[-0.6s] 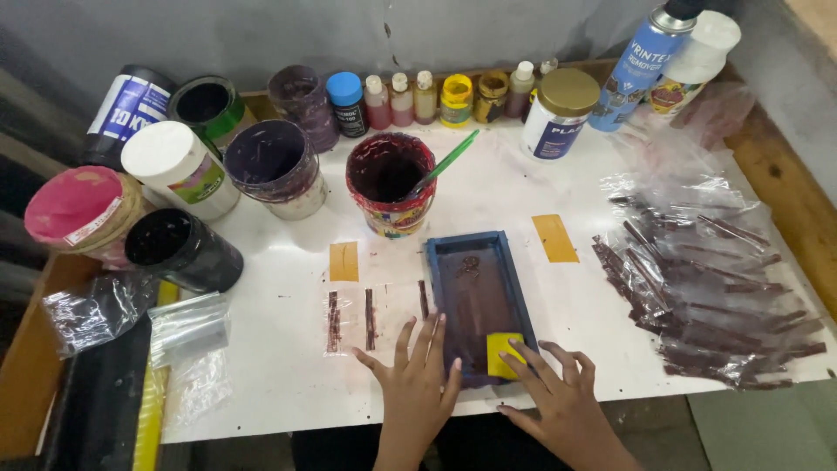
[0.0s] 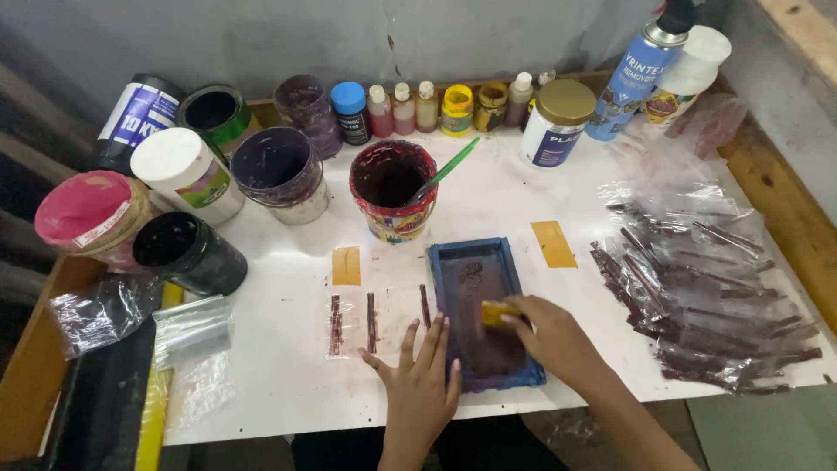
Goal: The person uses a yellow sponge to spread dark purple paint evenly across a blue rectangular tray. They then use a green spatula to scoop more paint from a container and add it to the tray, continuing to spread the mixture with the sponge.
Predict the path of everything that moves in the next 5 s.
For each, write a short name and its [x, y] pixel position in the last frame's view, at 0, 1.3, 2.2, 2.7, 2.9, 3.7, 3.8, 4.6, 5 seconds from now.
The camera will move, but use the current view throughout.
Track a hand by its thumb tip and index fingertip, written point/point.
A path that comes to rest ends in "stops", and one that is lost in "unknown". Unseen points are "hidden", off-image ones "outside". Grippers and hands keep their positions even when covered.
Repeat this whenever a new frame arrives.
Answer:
yellow sponge: [500, 315] [486, 306] [492, 349] [489, 351] [484, 324] [485, 305] [487, 332] [495, 344] [489, 334]
right hand: [507, 322]/[504, 301] [500, 308]/[486, 297] [509, 357]/[489, 350] [522, 358]/[487, 353] [512, 330]/[485, 321] [509, 312]/[485, 305] [518, 342]/[487, 330] [528, 344]/[501, 344] [517, 343]/[488, 333]

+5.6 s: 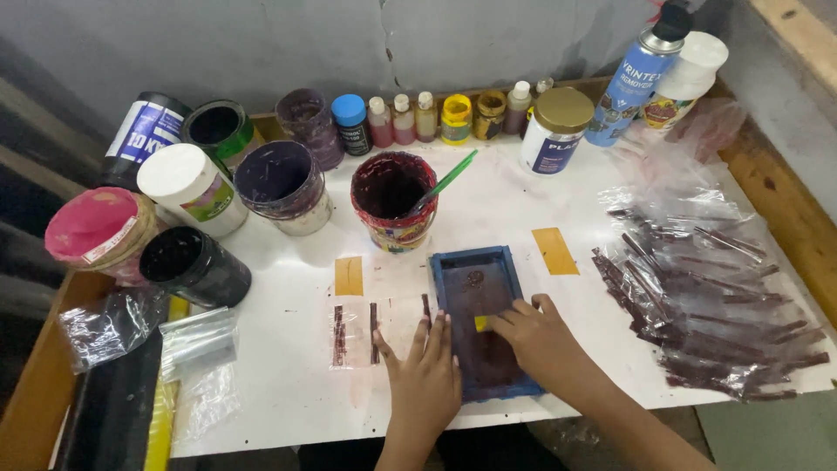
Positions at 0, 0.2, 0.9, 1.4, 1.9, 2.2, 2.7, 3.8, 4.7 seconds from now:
yellow sponge: [489, 323] [494, 353] [485, 319] [495, 360] [488, 330] [505, 372] [514, 381] [514, 381] [624, 382]
blue rectangular tray: [483, 323] [483, 323] [483, 323] [483, 323] [483, 323] [483, 323] [483, 323] [487, 320] [591, 300]
left hand: [457, 359]/[448, 320] [457, 361]/[447, 320] [456, 359]/[448, 319] [457, 361]/[448, 319] [455, 360]/[448, 319] [456, 361]/[448, 319] [442, 352]/[428, 314] [425, 365]/[412, 337] [424, 372]/[414, 340]
right hand: [522, 332]/[487, 323] [528, 349]/[498, 351] [520, 321]/[489, 313] [535, 362]/[499, 353] [515, 341]/[487, 331] [527, 387]/[508, 368] [531, 354]/[544, 322] [529, 339]/[536, 312] [642, 333]/[653, 301]

